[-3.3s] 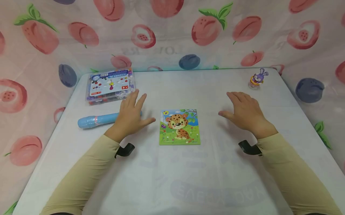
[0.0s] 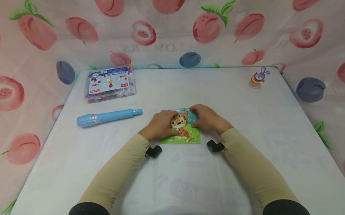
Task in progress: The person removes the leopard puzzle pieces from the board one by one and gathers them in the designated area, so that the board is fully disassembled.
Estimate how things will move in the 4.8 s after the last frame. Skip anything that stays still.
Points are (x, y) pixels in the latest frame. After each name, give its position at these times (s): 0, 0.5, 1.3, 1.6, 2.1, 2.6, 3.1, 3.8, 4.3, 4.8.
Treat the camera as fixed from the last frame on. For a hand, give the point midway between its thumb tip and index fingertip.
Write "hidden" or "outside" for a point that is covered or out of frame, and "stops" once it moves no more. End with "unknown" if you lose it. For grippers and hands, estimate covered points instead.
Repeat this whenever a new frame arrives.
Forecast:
blue and green leaf puzzle piece: (190, 115) (190, 114) (191, 113) (191, 113) (205, 112) (223, 110) (234, 111) (241, 112) (245, 113) (245, 113)
right hand: (192, 117) (191, 116) (192, 112) (193, 112) (209, 110) (227, 109) (238, 110) (245, 110) (248, 112) (245, 109)

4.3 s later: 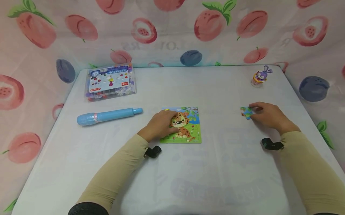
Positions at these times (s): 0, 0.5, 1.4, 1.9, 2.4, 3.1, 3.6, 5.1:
right hand: (250, 111) (247, 108) (211, 110) (195, 115) (187, 117) (185, 118) (184, 118) (181, 115)

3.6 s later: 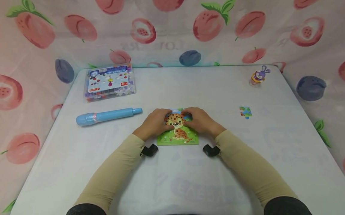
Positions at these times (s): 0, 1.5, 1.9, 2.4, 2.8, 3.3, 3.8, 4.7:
leopard forehead puzzle piece: (177, 115) (176, 115) (180, 113) (201, 109) (215, 109) (229, 109) (230, 112) (230, 112)
right hand: (184, 118) (181, 114) (185, 112) (207, 107) (221, 107) (235, 109) (237, 111) (236, 112)

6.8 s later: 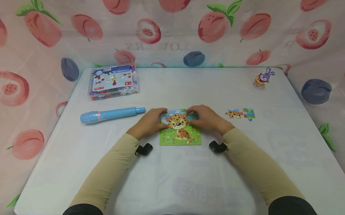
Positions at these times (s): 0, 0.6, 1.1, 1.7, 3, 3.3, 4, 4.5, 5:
sky and leopard ear puzzle piece: (169, 116) (169, 116) (169, 116) (169, 115) (180, 113) (192, 110) (212, 110) (216, 112) (218, 114)
right hand: (189, 117) (177, 120) (174, 121) (174, 120) (184, 113) (197, 109) (217, 109) (222, 113) (223, 115)

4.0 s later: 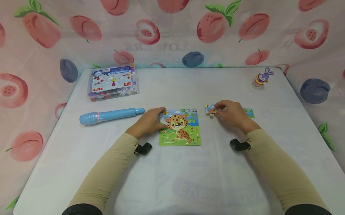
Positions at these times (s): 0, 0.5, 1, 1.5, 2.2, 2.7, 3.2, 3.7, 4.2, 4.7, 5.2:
sky and leopard ear puzzle piece: (211, 110) (215, 112) (217, 114) stops
right hand: (216, 109) (221, 113) (223, 115) (223, 113) (212, 116) (198, 122) (194, 125) stops

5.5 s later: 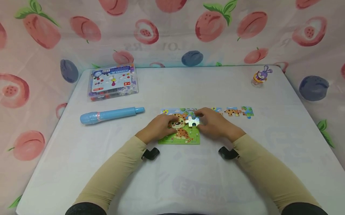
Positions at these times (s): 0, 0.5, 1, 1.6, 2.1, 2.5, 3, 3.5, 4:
blue and green puzzle piece with orange spots: (192, 121) (211, 117) (229, 120) (244, 125) (249, 124) (250, 124) (250, 123) (250, 122) hidden
right hand: (198, 119) (216, 116) (234, 119) (249, 124) (254, 125) (255, 125) (256, 122) (247, 118) (224, 118)

